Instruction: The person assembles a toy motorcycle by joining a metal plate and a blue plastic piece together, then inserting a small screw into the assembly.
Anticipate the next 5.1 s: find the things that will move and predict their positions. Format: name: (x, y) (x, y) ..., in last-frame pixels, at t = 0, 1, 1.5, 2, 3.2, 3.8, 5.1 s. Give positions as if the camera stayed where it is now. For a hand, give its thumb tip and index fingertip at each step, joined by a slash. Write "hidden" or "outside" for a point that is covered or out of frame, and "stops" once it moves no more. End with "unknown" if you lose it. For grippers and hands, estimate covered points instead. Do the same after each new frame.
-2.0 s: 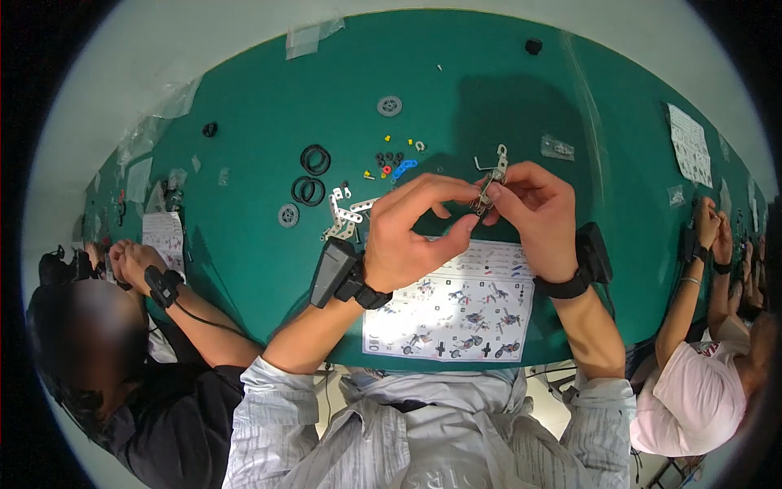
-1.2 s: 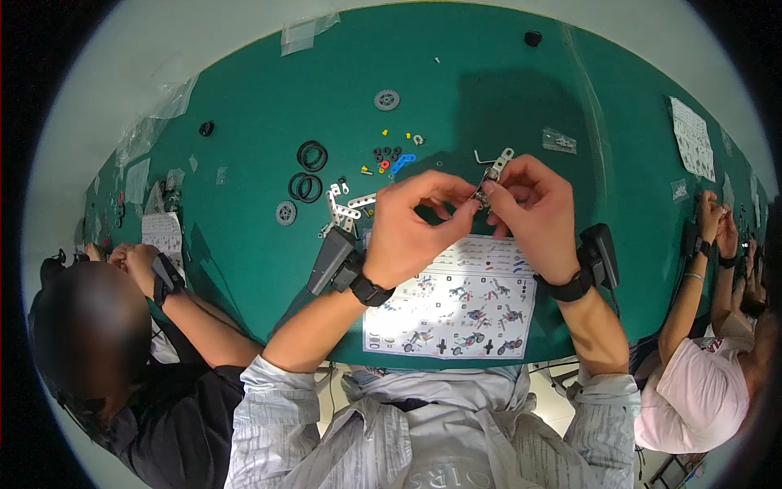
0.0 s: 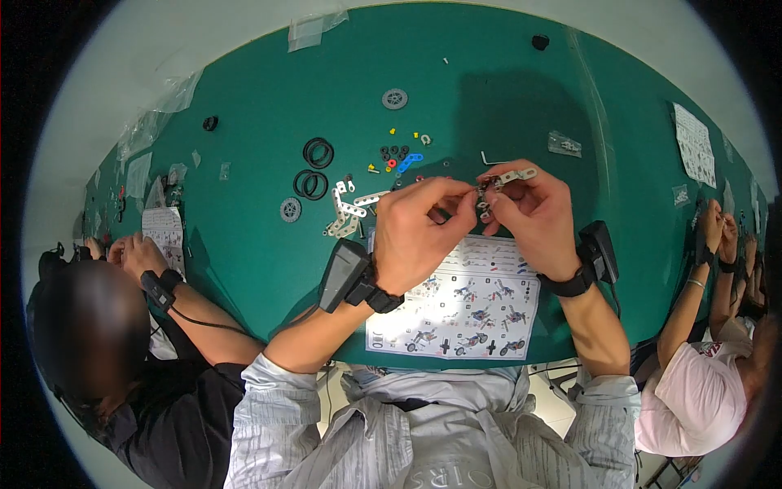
metal and blue plastic motorcycle frame assembly: (492, 191) (491, 195) (498, 201) (493, 207) (496, 209) (496, 209) (502, 217)
left hand: (469, 202)/(465, 191) (463, 191)/(469, 185) (475, 216)/(480, 202) (472, 218)/(474, 210) (473, 226)/(474, 215) (476, 225)/(475, 217) (474, 238)/(481, 222)
right hand: (489, 195)/(483, 175) (494, 192)/(478, 178) (501, 199)/(472, 174) (495, 201)/(469, 171) (501, 204)/(472, 180) (498, 209)/(479, 176) (503, 217)/(471, 186)

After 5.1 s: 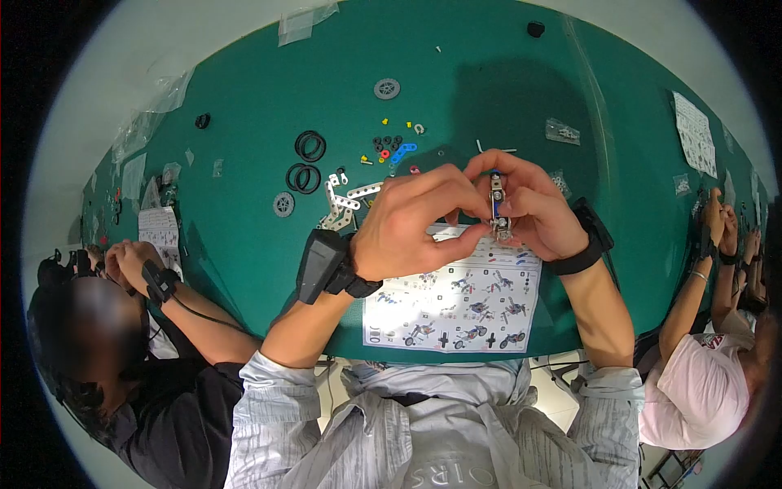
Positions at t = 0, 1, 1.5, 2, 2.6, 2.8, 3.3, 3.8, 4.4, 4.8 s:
metal and blue plastic motorcycle frame assembly: (499, 207) (494, 209) (495, 207) (493, 214) (493, 214) (494, 213) (494, 218) (489, 215) (468, 178) (475, 188)
left hand: (470, 229)/(477, 211) (466, 228)/(472, 214) (467, 237)/(479, 223) (469, 238)/(480, 227) (466, 230)/(481, 227) (466, 228)/(480, 223) (465, 234)/(476, 222) (460, 225)/(473, 218) (443, 190)/(438, 177) (455, 197)/(451, 184)
right hand: (499, 206)/(466, 175) (499, 210)/(464, 177) (495, 208)/(465, 182) (493, 209)/(463, 188) (496, 206)/(467, 184) (495, 205)/(468, 183) (494, 206)/(466, 185) (491, 185)/(467, 184) (497, 206)/(497, 197) (492, 208)/(499, 204)

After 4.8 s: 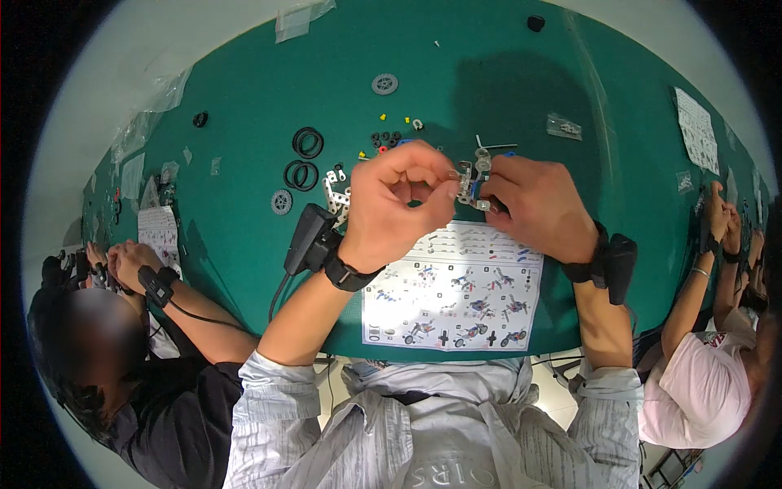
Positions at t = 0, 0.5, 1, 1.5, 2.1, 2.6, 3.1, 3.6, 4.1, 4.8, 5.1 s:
metal and blue plastic motorcycle frame assembly: (474, 183) (489, 235) (488, 276) (484, 217) (479, 205) (479, 204) (479, 212) (478, 211) (483, 200) (482, 190) (485, 191)
left hand: (454, 193)/(450, 180) (463, 243)/(462, 223) (463, 274)/(462, 259) (460, 228)/(468, 216) (459, 222)/(462, 207) (460, 225)/(464, 208) (457, 220)/(461, 204) (455, 220)/(460, 207) (456, 216)/(461, 202) (456, 204)/(461, 192) (461, 206)/(463, 190)
right hand: (492, 204)/(499, 200) (502, 208)/(507, 202) (499, 220)/(503, 211) (502, 225)/(508, 217) (499, 219)/(503, 210) (500, 226)/(503, 213) (493, 224)/(496, 207) (495, 219)/(495, 208) (516, 182)/(517, 169) (489, 211)/(487, 181) (490, 204)/(488, 179)

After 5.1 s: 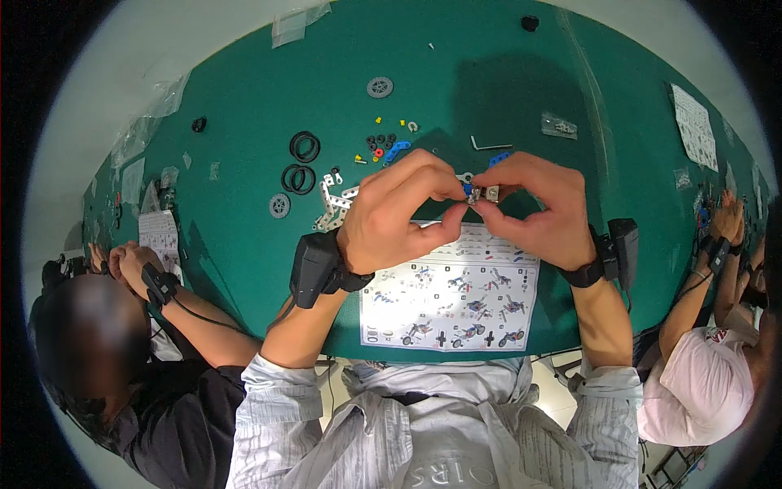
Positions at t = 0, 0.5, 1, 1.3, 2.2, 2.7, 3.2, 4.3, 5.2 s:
metal and blue plastic motorcycle frame assembly: (479, 192) (480, 192) (481, 191) (482, 193) (476, 196) (477, 196) (480, 200) (410, 139) (411, 134)
left hand: (455, 207)/(456, 191) (456, 205)/(456, 193) (454, 204)/(455, 190) (458, 205)/(461, 193) (457, 209)/(458, 196) (454, 208)/(458, 198) (458, 216)/(461, 201) (393, 143)/(398, 138) (392, 139)/(403, 129)
right hand: (484, 204)/(482, 179) (489, 202)/(487, 178) (488, 201)/(488, 178) (487, 203)/(488, 181) (487, 209)/(488, 198) (490, 210)/(492, 201) (487, 215)/(489, 198) (564, 431)/(583, 411) (546, 204)/(549, 185)

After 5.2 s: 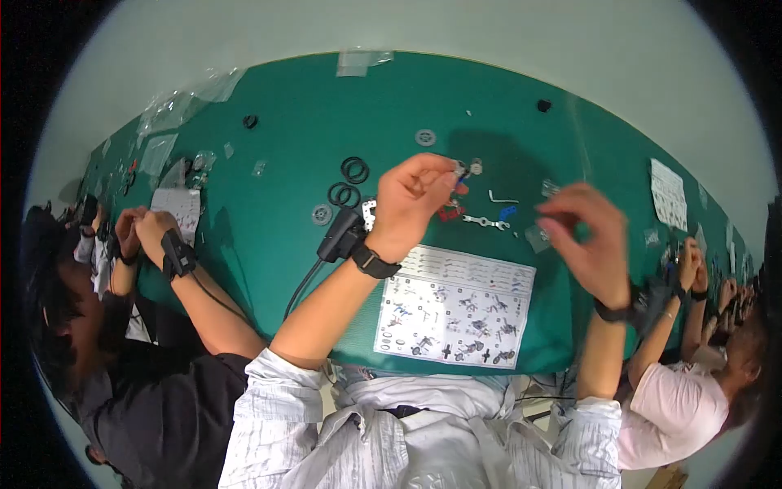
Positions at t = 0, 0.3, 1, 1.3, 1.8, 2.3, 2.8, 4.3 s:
metal and blue plastic motorcycle frame assembly: (463, 176) (475, 188) (508, 236) (506, 233) (501, 221) (504, 231) (505, 243) (503, 236)
left hand: (450, 177)/(458, 172) (462, 188)/(466, 180) (482, 246)/(493, 238) (482, 241)/(492, 231) (475, 231)/(485, 222) (482, 243)/(493, 233) (484, 250)/(496, 238) (492, 233)/(495, 233)
right hand: (550, 231)/(554, 218) (524, 231)/(525, 223) (527, 239)/(526, 235) (526, 239)/(525, 232) (517, 230)/(517, 220) (522, 240)/(531, 232) (513, 249)/(516, 241) (511, 236)/(513, 219)

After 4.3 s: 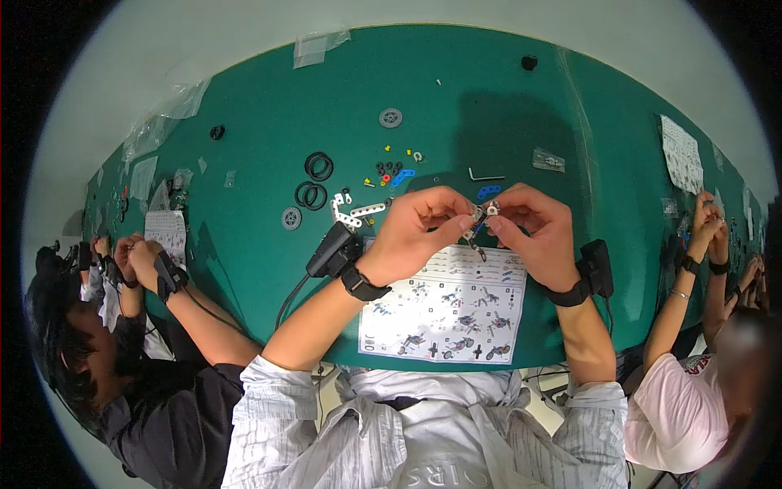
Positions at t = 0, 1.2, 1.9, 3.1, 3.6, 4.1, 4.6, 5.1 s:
left hand: (466, 223)/(470, 222) (471, 230)/(469, 234) (475, 233)/(472, 237) (477, 224)/(478, 208) (473, 228)/(478, 218) (471, 231)/(473, 221) (474, 224)/(473, 213) (470, 216)/(473, 209)
right hand: (490, 225)/(490, 204) (485, 230)/(475, 214) (489, 229)/(479, 215) (507, 203)/(501, 199) (501, 209)/(496, 209) (501, 213)/(498, 210) (499, 211)/(497, 200) (501, 212)/(499, 202)

